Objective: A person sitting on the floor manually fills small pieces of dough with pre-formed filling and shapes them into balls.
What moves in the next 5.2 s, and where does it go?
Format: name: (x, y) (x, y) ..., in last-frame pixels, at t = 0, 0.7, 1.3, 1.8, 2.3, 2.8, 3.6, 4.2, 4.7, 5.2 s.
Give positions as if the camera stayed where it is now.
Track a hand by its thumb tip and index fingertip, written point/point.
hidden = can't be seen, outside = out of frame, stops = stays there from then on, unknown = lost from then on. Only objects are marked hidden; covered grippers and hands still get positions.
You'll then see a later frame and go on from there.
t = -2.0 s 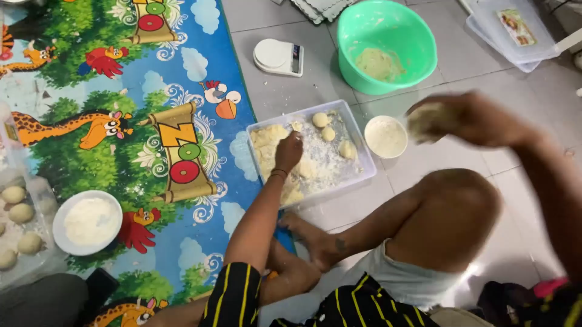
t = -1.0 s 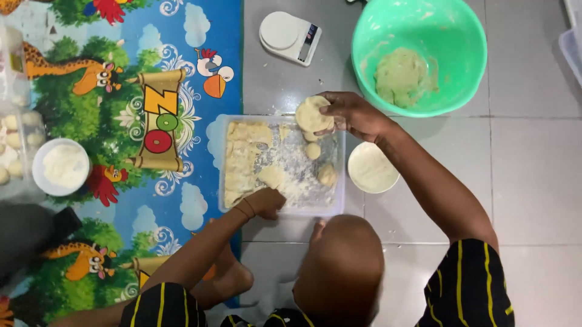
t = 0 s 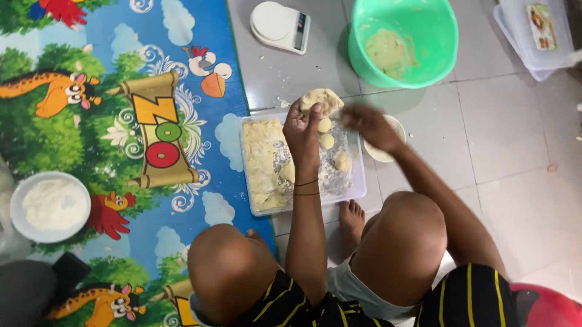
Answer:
flattened piece of dough: (321, 102) (316, 119) (321, 116) (335, 131) (353, 144) (350, 146) (350, 148) (345, 150) (336, 155) (334, 148)
clear plastic tray of floured dough: (303, 160) (305, 173) (303, 196) (316, 189) stops
left hand: (316, 106)/(308, 96) (308, 126)/(304, 106) (315, 121)/(309, 101) (328, 139)/(324, 118) (349, 151)/(344, 128) (341, 150)/(341, 128) (341, 154)/(341, 131) (343, 150)/(346, 129) (343, 147)/(344, 138) (331, 138)/(330, 126)
right hand: (345, 123)/(342, 112) (316, 225)/(313, 215) (313, 245)/(309, 235) (385, 176)/(382, 161) (370, 154)/(374, 156) (372, 159)/(370, 163) (367, 159)/(366, 173) (360, 164)/(358, 170) (369, 155)/(360, 165) (358, 162)/(354, 168)

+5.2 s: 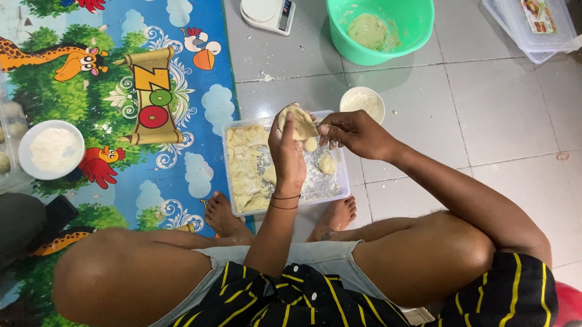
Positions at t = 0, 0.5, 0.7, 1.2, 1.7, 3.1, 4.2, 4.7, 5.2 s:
flattened piece of dough: (297, 123) (299, 120) (300, 123) (303, 126) (304, 126) (297, 151) (299, 136) (309, 133) (318, 129)
left hand: (292, 110)/(290, 103) (307, 114)/(298, 105) (301, 112)/(299, 107) (297, 116)/(300, 115) (298, 114)/(304, 112) (271, 118)/(282, 145) (253, 127)/(275, 95) (272, 121)/(290, 107) (311, 134)/(305, 129)
right hand: (323, 130)/(321, 138) (322, 131)/(319, 137) (321, 132)/(319, 137) (319, 140)/(322, 140) (316, 140)/(324, 140) (334, 118)/(330, 121) (299, 148)/(307, 130) (300, 134)/(302, 134) (323, 134)/(314, 111)

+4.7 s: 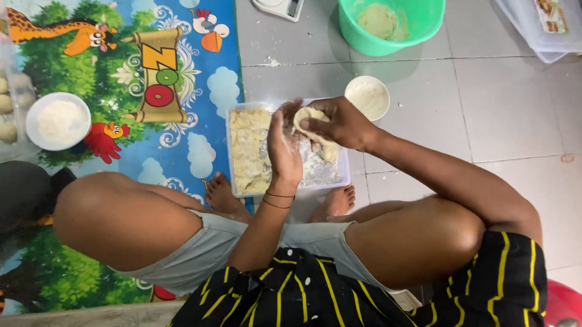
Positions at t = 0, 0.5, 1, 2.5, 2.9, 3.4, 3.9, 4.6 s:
flattened piece of dough: (312, 124) (320, 121) (315, 116) (318, 113) (313, 123) (311, 122) (319, 120) (318, 122)
left hand: (275, 112)/(293, 98) (314, 126)/(308, 121) (305, 124)/(303, 115) (304, 121)/(307, 109) (303, 120)/(302, 125) (314, 127)/(302, 114) (309, 124)/(305, 108) (326, 135)/(313, 110)
right hand: (303, 125)/(305, 126) (326, 126)/(317, 103) (321, 128)/(319, 113) (327, 115)/(323, 107) (325, 120)/(319, 106) (327, 117)/(320, 107) (326, 123)/(323, 105) (326, 123)/(324, 114)

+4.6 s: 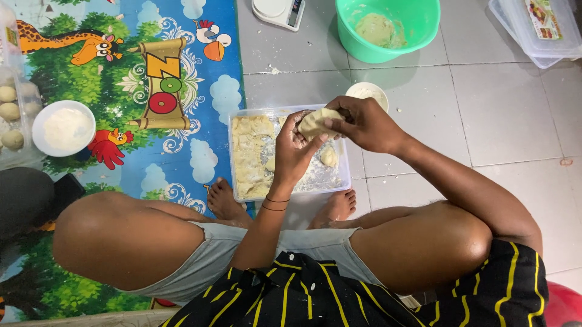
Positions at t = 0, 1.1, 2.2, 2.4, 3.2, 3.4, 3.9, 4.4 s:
flattened piece of dough: (320, 124) (315, 133) (308, 133) (305, 135) (308, 135) (308, 136) (303, 130) (298, 129)
left hand: (328, 136)/(315, 112) (309, 125)/(313, 102) (315, 131)/(307, 105) (318, 131)/(307, 110) (299, 121)/(308, 109) (284, 119)/(305, 108) (314, 130)/(303, 102) (310, 127)/(298, 102)
right hand: (329, 124)/(326, 115) (331, 121)/(327, 111) (338, 111)/(333, 106) stops

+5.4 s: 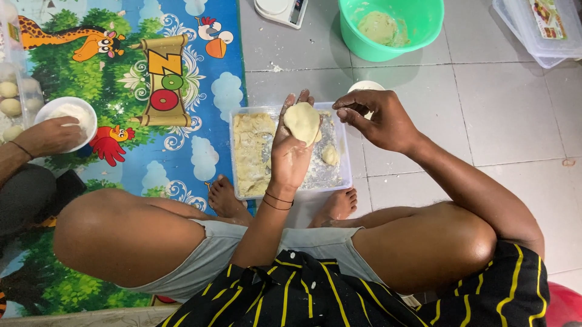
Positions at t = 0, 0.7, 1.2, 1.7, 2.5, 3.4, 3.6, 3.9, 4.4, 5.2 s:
left hand: (304, 145)/(291, 95) (303, 139)/(291, 93) (308, 133)/(291, 92) (313, 133)/(288, 96) (287, 118)/(296, 91) (276, 116)/(302, 100) (274, 115)/(297, 96) (274, 116)/(296, 108) (278, 116)/(293, 121) (277, 113)/(292, 114)
right hand: (342, 113)/(337, 107) (342, 112)/(337, 107) (342, 113)/(336, 108) (344, 113)/(338, 108) (345, 112)/(339, 107) (324, 143)/(319, 126) (327, 137)/(320, 122) (329, 136)/(321, 123) (332, 133)/(324, 122) (333, 133)/(327, 121)

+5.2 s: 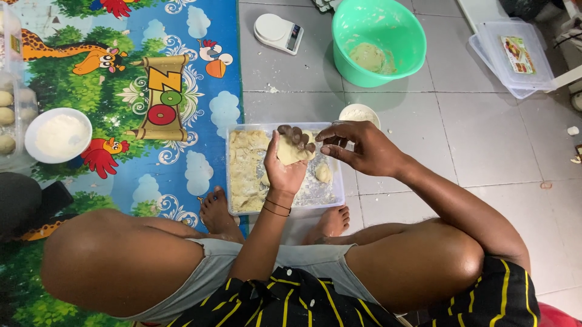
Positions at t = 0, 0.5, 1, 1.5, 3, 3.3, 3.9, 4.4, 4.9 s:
flattened piece of dough: (294, 150) (293, 151) (291, 156) (289, 157) (292, 159) (295, 149) (305, 151) (331, 130) (333, 136)
left hand: (272, 131)/(286, 132) (276, 136)/(282, 139) (273, 133)/(279, 153) (267, 130)/(277, 149) (263, 131)/(282, 153) (259, 131)/(291, 115) (273, 136)/(292, 116) (269, 129)/(290, 113) (272, 129)/(292, 115)
right hand: (326, 151)/(320, 140) (326, 151)/(321, 140) (327, 151)/(321, 140) (328, 151)/(320, 140) (329, 154)/(322, 142) (322, 156)/(316, 138) (309, 166)/(310, 141) (326, 123)/(321, 132) (330, 120)/(331, 145)

